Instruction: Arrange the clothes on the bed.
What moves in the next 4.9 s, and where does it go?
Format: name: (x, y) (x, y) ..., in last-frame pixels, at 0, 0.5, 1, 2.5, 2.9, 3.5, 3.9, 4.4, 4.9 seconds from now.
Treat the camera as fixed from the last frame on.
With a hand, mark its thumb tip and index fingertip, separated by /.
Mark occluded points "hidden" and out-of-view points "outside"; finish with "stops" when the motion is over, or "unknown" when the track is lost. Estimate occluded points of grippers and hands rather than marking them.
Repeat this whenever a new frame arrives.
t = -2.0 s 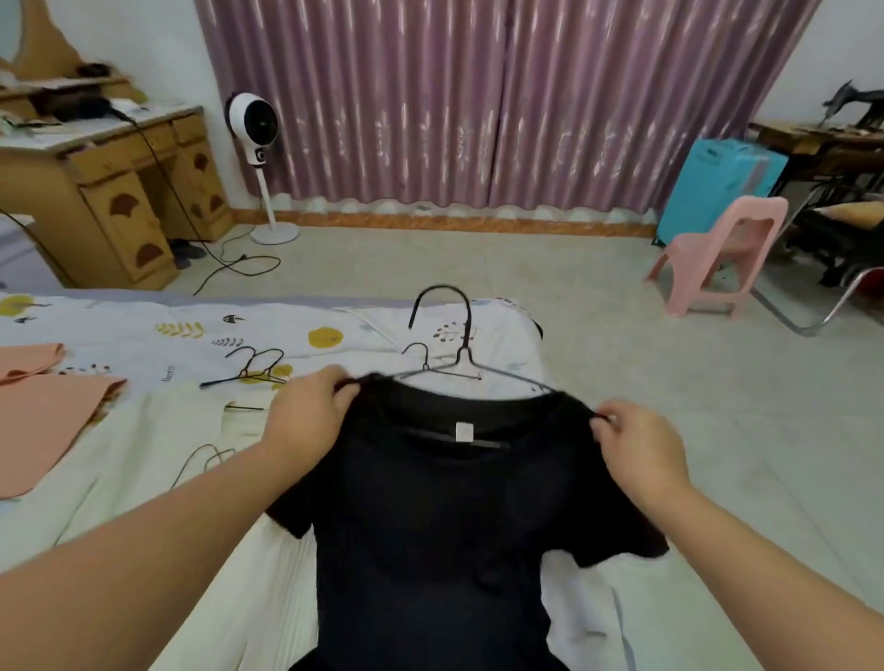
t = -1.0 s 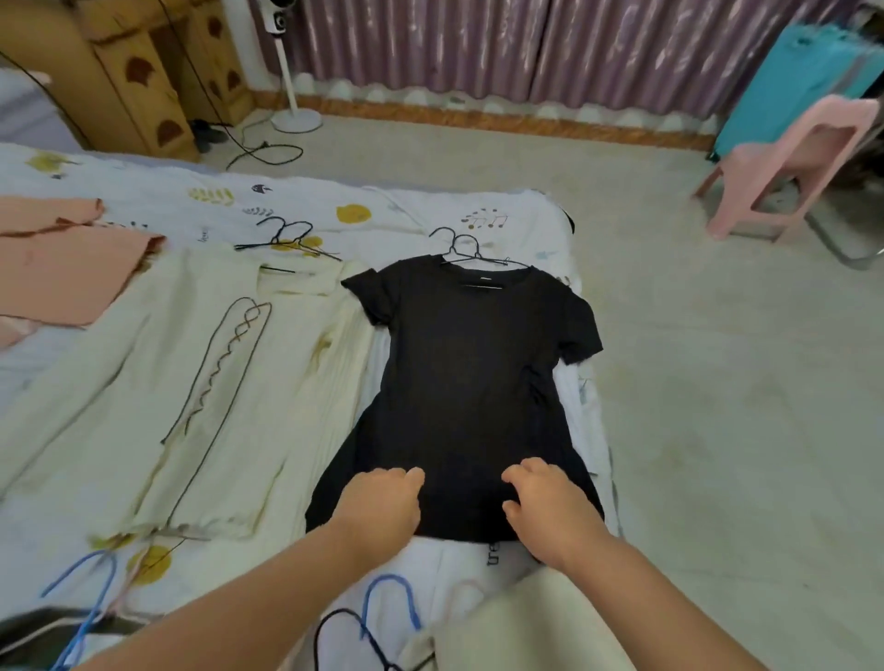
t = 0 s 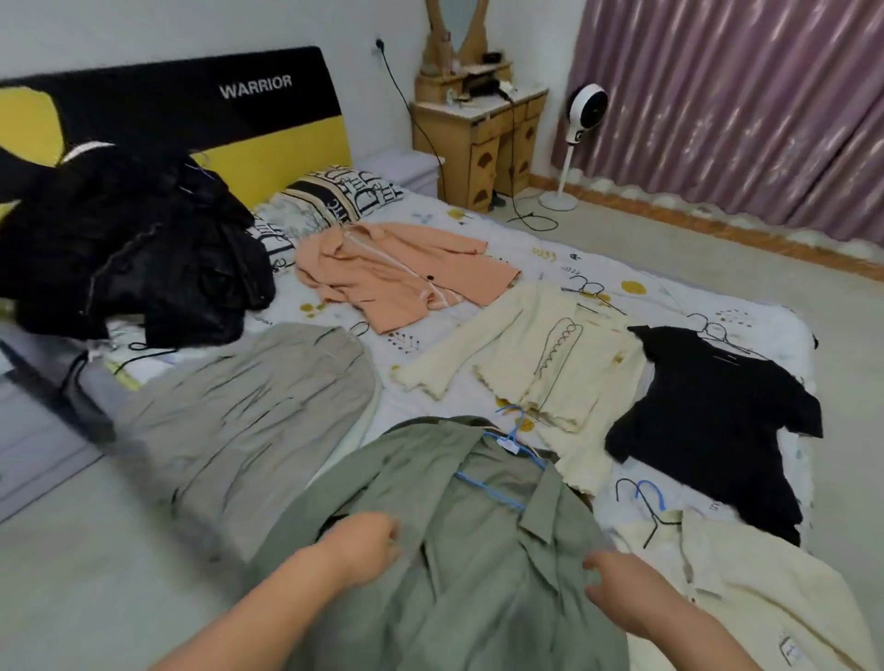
grey-beige blazer on hanger: (249, 422) (249, 422) (249, 422) (266, 392) (211, 356) (43, 380) outside outside outside
left hand: (397, 540)/(395, 532) (125, 557)/(130, 555) (176, 424)/(181, 428) (250, 348)/(254, 342) (208, 273)/(214, 280) outside outside outside outside
right hand: (582, 575)/(574, 560) (308, 553)/(321, 534) (297, 420)/(308, 421) (307, 360)/(305, 354) (262, 324)/(261, 318) (146, 324)/(141, 339) (15, 378)/outside outside outside

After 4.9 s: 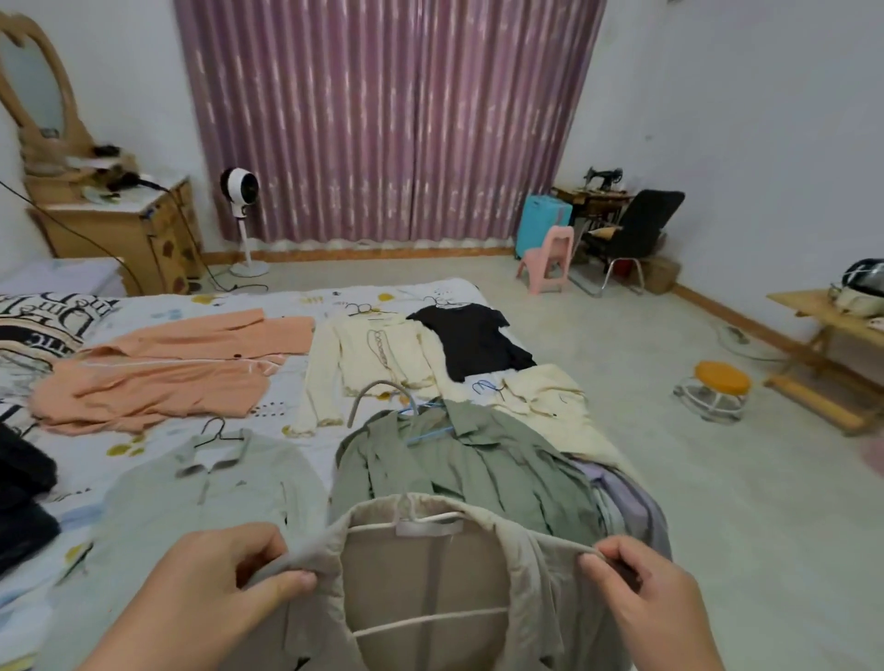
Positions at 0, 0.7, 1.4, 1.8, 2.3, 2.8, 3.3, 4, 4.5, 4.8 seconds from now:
grey-beige blazer on hanger: (428, 629) (557, 464) (439, 418) (438, 462) stops
pale green zip jacket on hanger: (186, 512) (186, 512) (186, 512) (186, 512) (186, 512) (186, 512) (186, 512) (186, 512) (216, 547) (181, 536)
left hand: (311, 586)/(287, 580) (482, 395)/(468, 408) (394, 366)/(390, 372) (401, 412)/(390, 418) (388, 435)/(383, 436) (339, 463)/(331, 469) (248, 492)/(242, 496) (172, 518)/(152, 501) (170, 523)/(155, 511) (115, 462)/(114, 440)
right hand: (574, 564)/(581, 561) (614, 373)/(623, 381) (464, 391)/(472, 378) (442, 434)/(455, 417) (456, 426)/(456, 427) (434, 460)/(434, 460) (364, 468)/(365, 471) (249, 458)/(259, 438) (241, 467)/(242, 463) (225, 449)/(225, 442)

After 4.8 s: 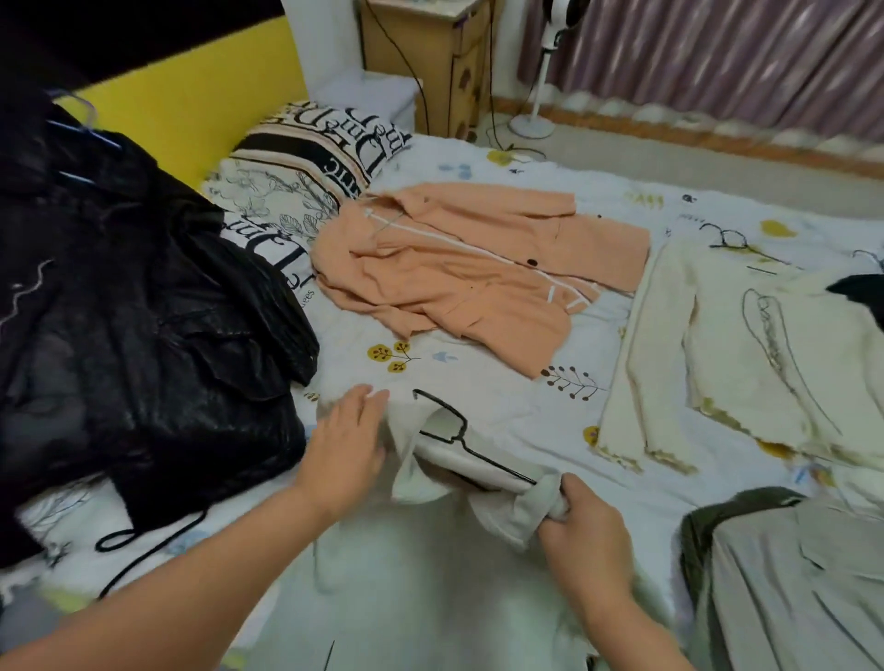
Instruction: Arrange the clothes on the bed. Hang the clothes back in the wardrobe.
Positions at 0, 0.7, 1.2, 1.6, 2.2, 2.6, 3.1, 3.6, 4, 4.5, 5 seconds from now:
pale green zip jacket on hanger: (428, 588) hidden outside (42, 79) outside (602, 4) (470, 230) (468, 269) stops

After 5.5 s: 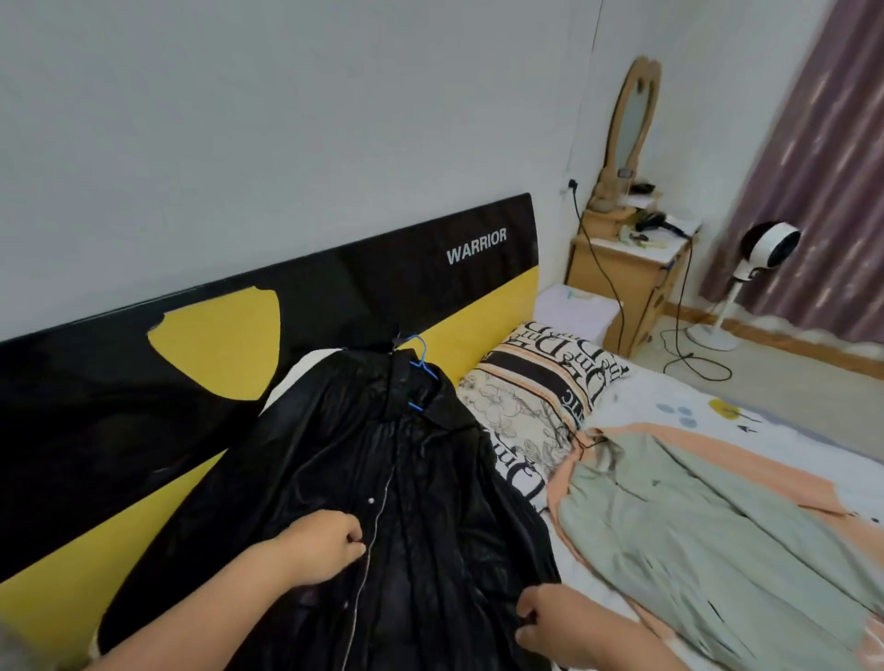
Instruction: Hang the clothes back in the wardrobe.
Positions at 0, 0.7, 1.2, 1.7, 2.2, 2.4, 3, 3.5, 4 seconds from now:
black leather jacket on blue hanger: (380, 533) (380, 533) (408, 510) (397, 508) (411, 569) (424, 667) outside hidden hidden
left hand: (366, 541)/(364, 537) (344, 364)/(349, 340) (356, 375)/(362, 369) (369, 363)/(356, 379) (300, 420)/(305, 442) (176, 549)/(170, 607) unknown
right hand: (510, 624)/(513, 608) (356, 499)/(387, 474) (361, 518)/(387, 492) (405, 515)/(412, 513) (619, 425)/(659, 375) (698, 427)/(687, 417) unknown

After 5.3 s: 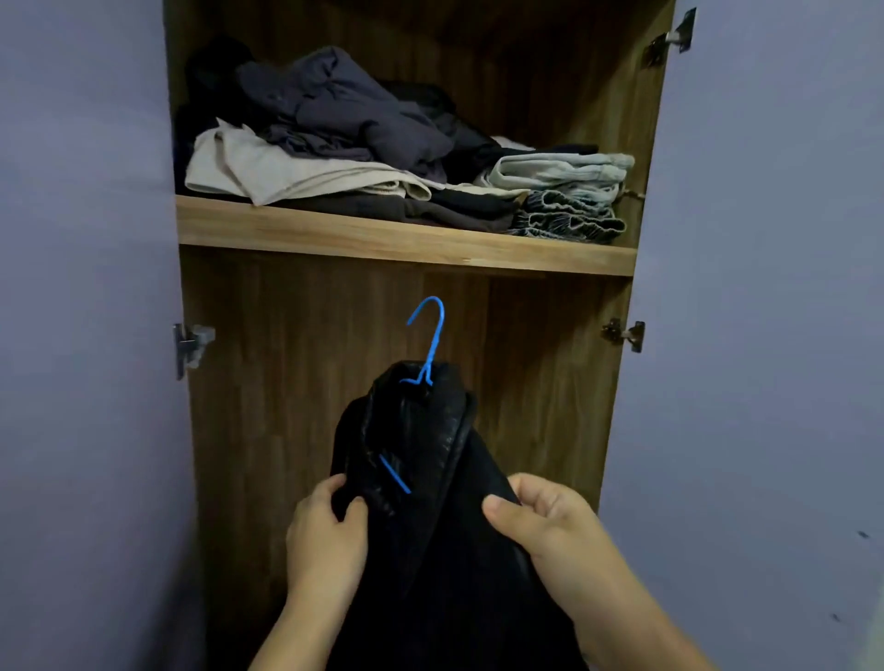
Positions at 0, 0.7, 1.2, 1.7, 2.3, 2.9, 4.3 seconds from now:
black leather jacket on blue hanger: (442, 567) (388, 432) (318, 432) (305, 447) (335, 489) (335, 489) hidden
left hand: (355, 494)/(344, 472) (354, 379)/(346, 366) (300, 359)/(293, 347) (289, 379)/(282, 372) (390, 422)/(388, 416) (521, 514)/(512, 514) unknown
right hand: (475, 500)/(471, 510) (408, 350)/(405, 351) (324, 324)/(319, 328) (299, 349)/(295, 349) (431, 457)/(421, 451) (613, 557)/(611, 555) unknown

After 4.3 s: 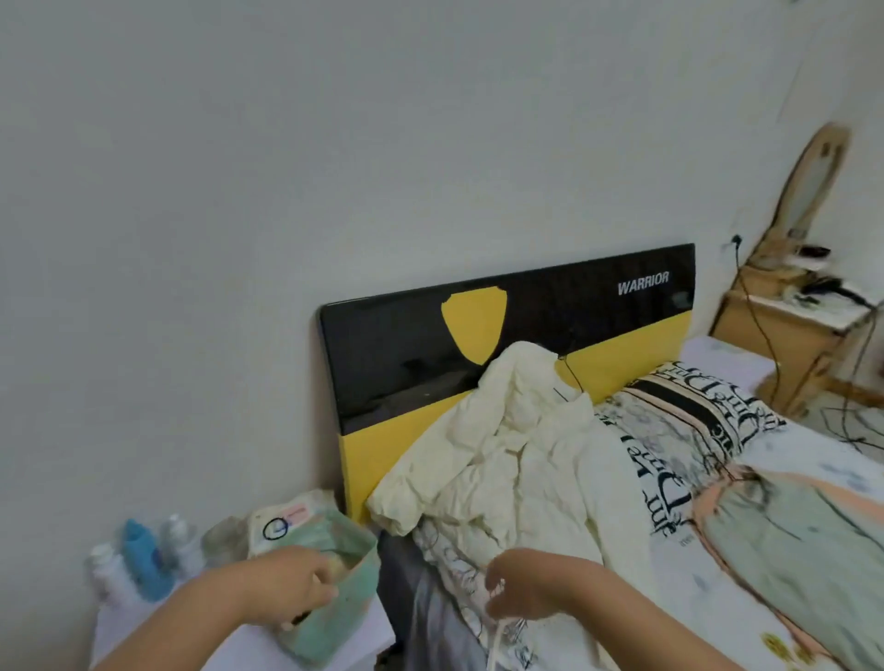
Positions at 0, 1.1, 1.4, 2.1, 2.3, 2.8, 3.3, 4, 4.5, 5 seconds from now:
cream puffer jacket on hanger: (518, 477) (518, 477) (518, 477) (537, 445) (546, 435) (581, 431) (655, 458) outside outside hidden
left hand: (341, 584)/(335, 589) (526, 364)/(531, 353) (539, 365)/(539, 341) (534, 325)/(524, 332) (534, 306)/(519, 316) (511, 257)/(482, 278) (538, 223)/(490, 260) outside/(260, 664) unknown
right hand: (487, 593)/(499, 584) (566, 450)/(574, 444) (550, 466)/(567, 452) (588, 447)/(592, 438) (628, 402)/(644, 392) (776, 285)/(754, 302) outside (793, 405)/(851, 469) unknown

